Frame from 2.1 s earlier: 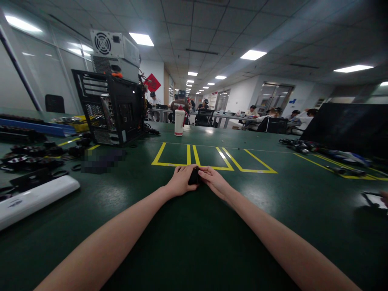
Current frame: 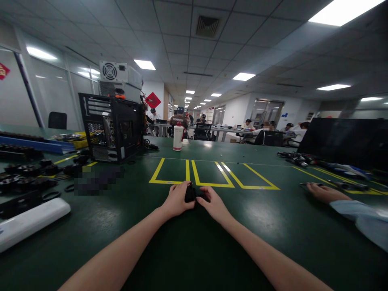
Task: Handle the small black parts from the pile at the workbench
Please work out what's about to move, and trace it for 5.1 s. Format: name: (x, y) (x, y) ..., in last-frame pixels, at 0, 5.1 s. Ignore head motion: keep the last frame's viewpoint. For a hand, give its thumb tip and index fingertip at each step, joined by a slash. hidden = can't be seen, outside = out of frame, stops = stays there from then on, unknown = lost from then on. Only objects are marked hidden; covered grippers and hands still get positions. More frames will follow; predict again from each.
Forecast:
small black plastic part: (190, 193) (73, 262)
left hand: (194, 202)/(193, 183) (79, 262)/(92, 234)
right hand: (198, 198)/(199, 189) (180, 248)/(173, 239)

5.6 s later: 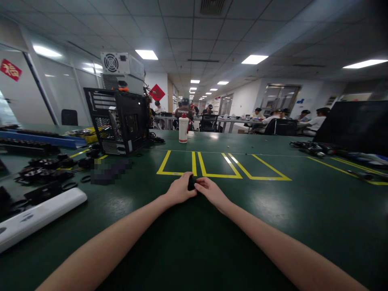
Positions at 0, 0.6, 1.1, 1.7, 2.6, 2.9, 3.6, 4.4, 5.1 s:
left hand: (196, 190)/(194, 175) (202, 197)/(203, 175) (199, 199)/(200, 176) (201, 198)/(201, 173) (202, 198)/(201, 174) (202, 198)/(201, 175) (202, 197)/(201, 174) (204, 198)/(203, 175) (205, 196)/(205, 175)

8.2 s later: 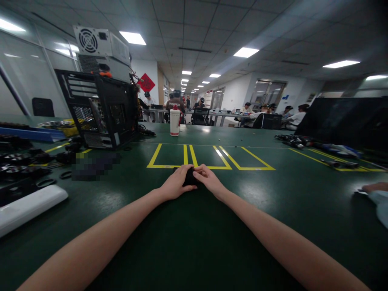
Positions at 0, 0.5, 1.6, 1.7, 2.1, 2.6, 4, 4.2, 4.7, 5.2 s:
right hand: (195, 173)/(195, 172) (194, 180)/(194, 173) (194, 181)/(194, 172) (194, 180)/(194, 172) (194, 177)/(193, 172) (195, 175)/(194, 169) (195, 175)/(193, 170) (194, 179)/(194, 172) (193, 178)/(192, 170) (194, 175)/(192, 170)

